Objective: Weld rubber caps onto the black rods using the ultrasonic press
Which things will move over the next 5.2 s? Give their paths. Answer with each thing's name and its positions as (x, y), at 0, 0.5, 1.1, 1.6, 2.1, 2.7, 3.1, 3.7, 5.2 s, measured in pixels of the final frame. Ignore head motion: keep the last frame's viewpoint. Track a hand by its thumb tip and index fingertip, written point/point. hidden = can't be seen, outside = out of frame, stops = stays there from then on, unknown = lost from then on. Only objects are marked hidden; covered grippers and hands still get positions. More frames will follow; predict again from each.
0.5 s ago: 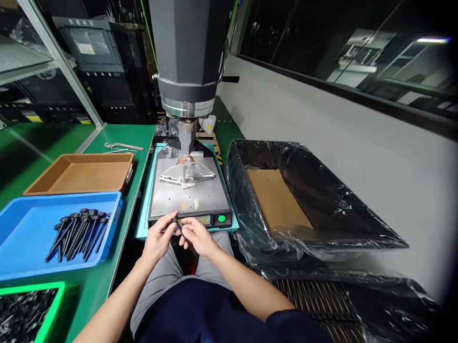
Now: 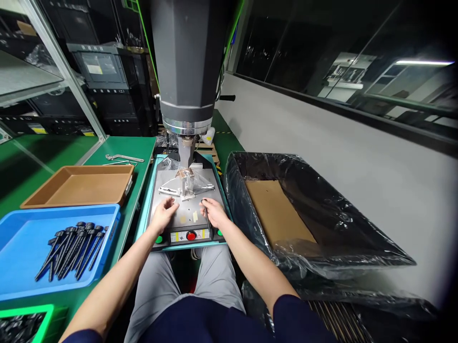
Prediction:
black rod with rubber cap: (205, 212) (189, 203) (189, 175) (185, 176) (185, 176) (186, 176) (186, 176) (186, 176) (185, 204)
left hand: (179, 205)/(174, 198) (182, 186)/(179, 187) (186, 181)/(183, 184) (186, 180)/(183, 183) (186, 181)/(183, 185) (185, 185)/(182, 187) (162, 215)/(156, 208) (157, 238)/(149, 223) (188, 188)/(186, 191)
right hand: (199, 200)/(202, 199) (188, 193)/(190, 188) (185, 178)/(189, 174) (185, 172)/(184, 170) (188, 174)/(188, 168) (199, 193)/(199, 189) (223, 215)/(224, 208) (223, 233)/(231, 218) (190, 204)/(189, 199)

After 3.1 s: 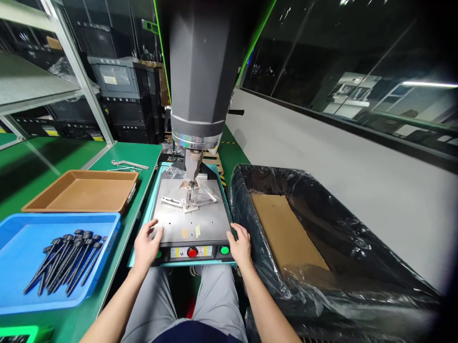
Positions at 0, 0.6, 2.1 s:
black rod with rubber cap: (190, 190) (190, 190) (189, 218)
left hand: (163, 228)/(157, 219) (156, 252)/(148, 234) (192, 202)/(190, 204)
right hand: (227, 231)/(228, 224) (226, 251)/(235, 235) (192, 217)/(191, 212)

